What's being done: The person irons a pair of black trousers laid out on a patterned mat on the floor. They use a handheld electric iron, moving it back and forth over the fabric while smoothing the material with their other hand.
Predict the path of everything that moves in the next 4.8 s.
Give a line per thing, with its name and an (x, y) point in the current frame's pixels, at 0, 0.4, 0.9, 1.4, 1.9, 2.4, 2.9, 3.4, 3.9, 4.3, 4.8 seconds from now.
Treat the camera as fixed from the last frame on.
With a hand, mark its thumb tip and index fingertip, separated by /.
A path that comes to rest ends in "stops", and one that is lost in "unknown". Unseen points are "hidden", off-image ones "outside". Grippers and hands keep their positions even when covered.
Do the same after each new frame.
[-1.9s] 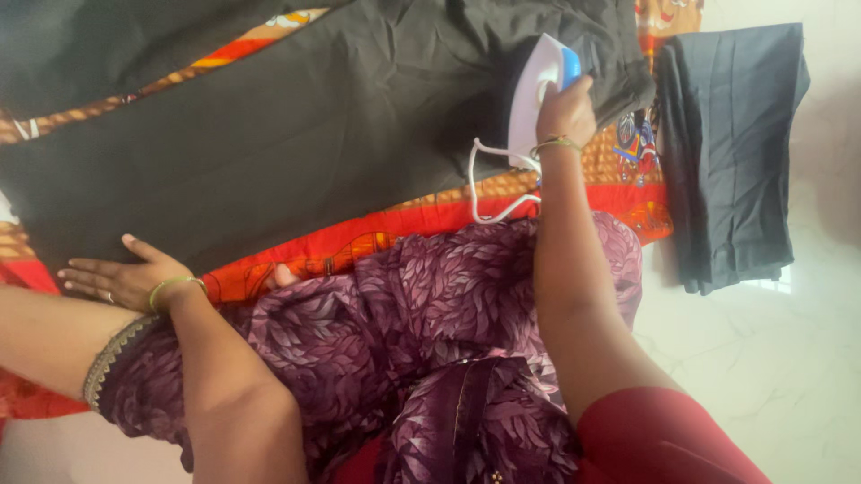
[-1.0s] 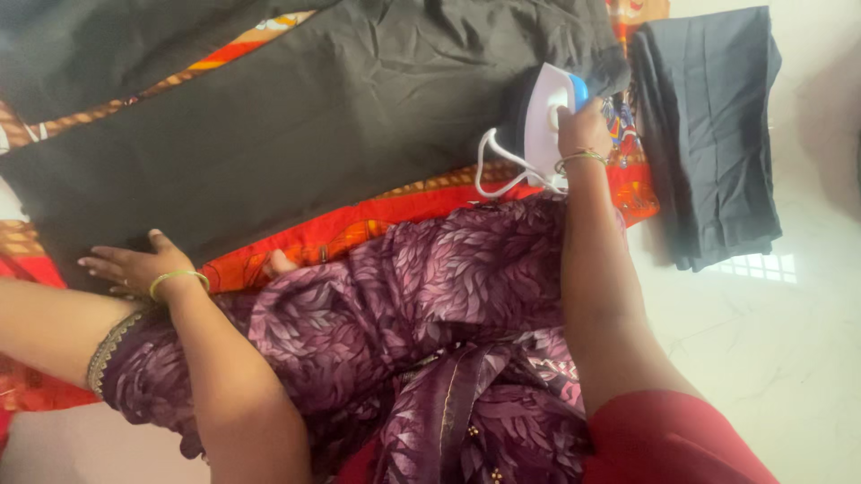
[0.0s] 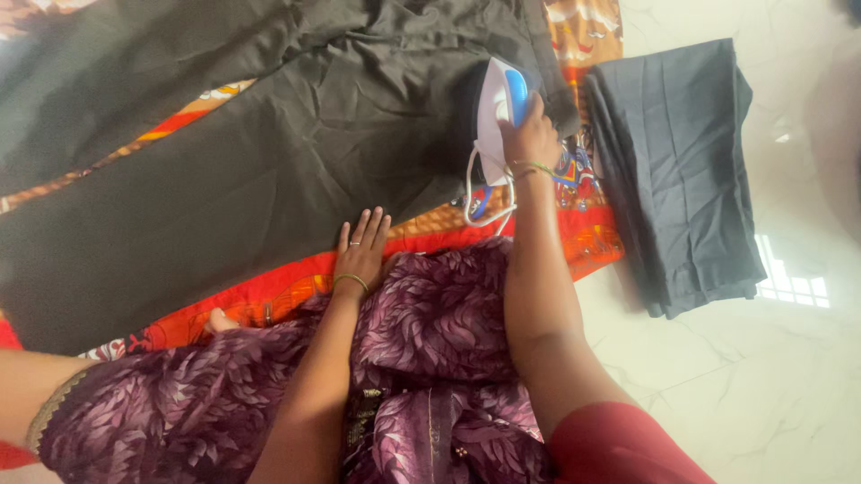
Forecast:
white and blue electric iron: (502, 121) (500, 107) (514, 77) (516, 87) (519, 85) (528, 56) (528, 99) (536, 103) (539, 108) (540, 79) (522, 89)
right hand: (500, 122)/(535, 94) (510, 138)/(525, 92) (520, 102)/(537, 56) (509, 119)/(542, 66) (511, 116)/(545, 62) (522, 78)/(557, 25) (533, 130)/(555, 70) (539, 131)/(568, 72) (541, 128)/(571, 74) (545, 90)/(572, 48) (530, 99)/(552, 48)

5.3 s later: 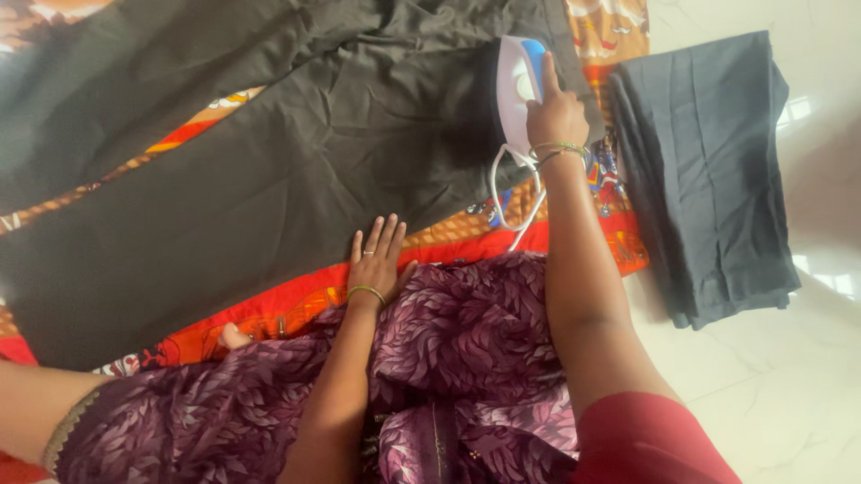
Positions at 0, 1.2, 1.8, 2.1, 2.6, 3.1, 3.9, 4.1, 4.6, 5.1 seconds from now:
white and blue electric iron: (522, 98) (516, 92) (511, 73) (486, 79) (453, 85) (435, 99) (420, 91) (417, 106) (407, 81) (381, 101)
right hand: (534, 106)/(552, 51) (529, 93)/(543, 38) (523, 80)/(542, 29) (497, 89)/(507, 34) (470, 96)/(472, 39) (454, 110)/(453, 53) (435, 101)/(434, 45) (435, 117)/(431, 59) (429, 99)/(429, 41) (404, 111)/(394, 60)

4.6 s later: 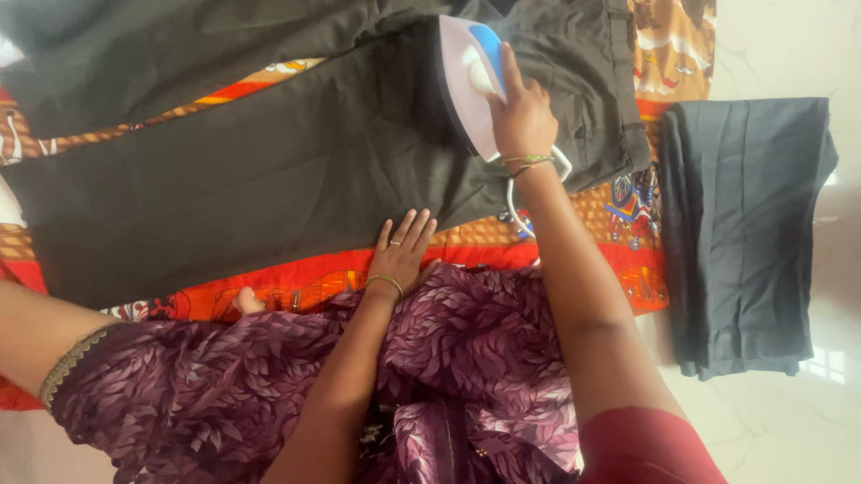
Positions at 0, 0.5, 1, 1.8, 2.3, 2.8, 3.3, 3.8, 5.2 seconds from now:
white and blue electric iron: (474, 83) (443, 98) (432, 98) (406, 100) (400, 105) (386, 107) (379, 110) (379, 125) (394, 252)
left hand: (438, 261)/(430, 219) (438, 261)/(431, 219) (438, 262)/(431, 219) (438, 261)/(431, 219) (439, 261)/(430, 218) (440, 261)/(429, 217) (438, 262)/(428, 219) (437, 260)/(428, 217) (329, 270)/(288, 248)
right hand: (490, 106)/(505, 50) (462, 113)/(467, 60) (449, 116)/(449, 62) (429, 115)/(420, 61) (419, 125)/(412, 71) (405, 125)/(394, 74) (396, 129)/(386, 77) (396, 147)/(381, 92) (426, 263)/(415, 223)

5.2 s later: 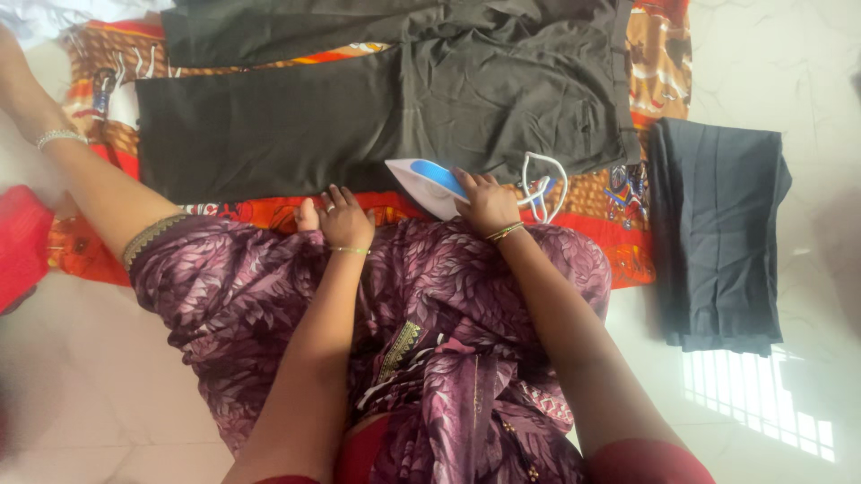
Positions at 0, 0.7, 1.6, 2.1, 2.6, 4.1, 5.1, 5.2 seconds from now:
white and blue electric iron: (435, 188) (417, 118) (400, 135) (387, 182) (377, 99) (193, 101) (177, 170) (182, 171)
left hand: (370, 213)/(342, 187) (381, 228)/(366, 194) (381, 218)/(367, 195) (241, 194)/(236, 185) (215, 184)/(218, 182) (179, 178)/(163, 177) (119, 197)/(111, 191) (119, 198)/(110, 192)
right hand: (458, 202)/(456, 167) (436, 134)/(440, 95) (426, 145)/(423, 110) (417, 190)/(405, 155) (396, 108)/(399, 69) (227, 108)/(202, 68) (204, 163)/(167, 136) (209, 163)/(175, 137)

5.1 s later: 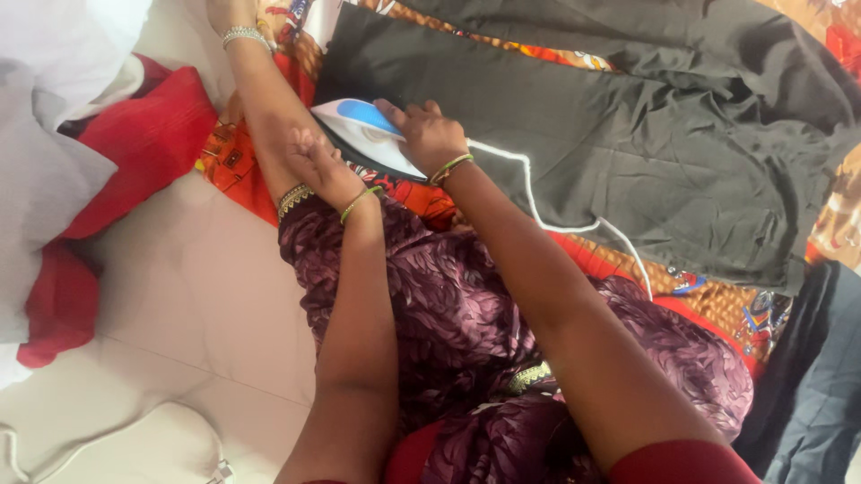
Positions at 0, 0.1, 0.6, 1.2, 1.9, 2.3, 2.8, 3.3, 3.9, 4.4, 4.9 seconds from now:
white and blue electric iron: (371, 136) (376, 139) (449, 173) (442, 139) (569, 206) (667, 225) (602, 175) (685, 197) (654, 207) (678, 210) (660, 227)
left hand: (308, 141)/(296, 128) (307, 142)/(294, 128) (329, 135)/(320, 124) (431, 188)/(404, 157) stops
right hand: (399, 139)/(380, 99) (404, 140)/(386, 103) (474, 175)/(469, 135) (474, 154)/(470, 110) (595, 228)/(607, 190) (670, 247)/(711, 222) (612, 196)/(646, 162) (692, 212)/(733, 189) (648, 224)/(697, 204) (683, 225)/(725, 208) (656, 245)/(703, 226)

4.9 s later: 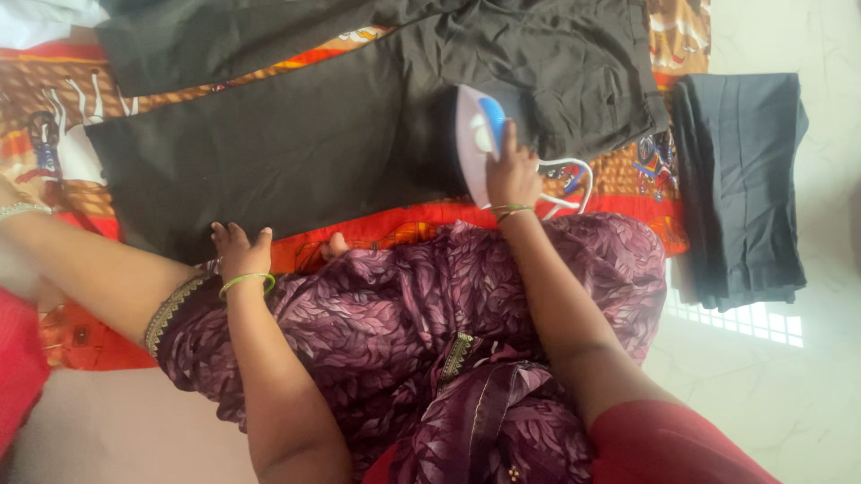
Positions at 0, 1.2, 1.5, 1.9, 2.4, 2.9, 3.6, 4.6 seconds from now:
white and blue electric iron: (482, 141) (481, 143) (484, 115) (517, 125) (579, 99) (565, 101) (575, 125) hidden
right hand: (490, 158)/(513, 119) (488, 160)/(512, 121) (496, 128)/(518, 89) (527, 136)/(550, 103) (586, 123)/(624, 93) (577, 109)/(603, 77) (590, 142)/(616, 108) (760, 248)/(783, 259)

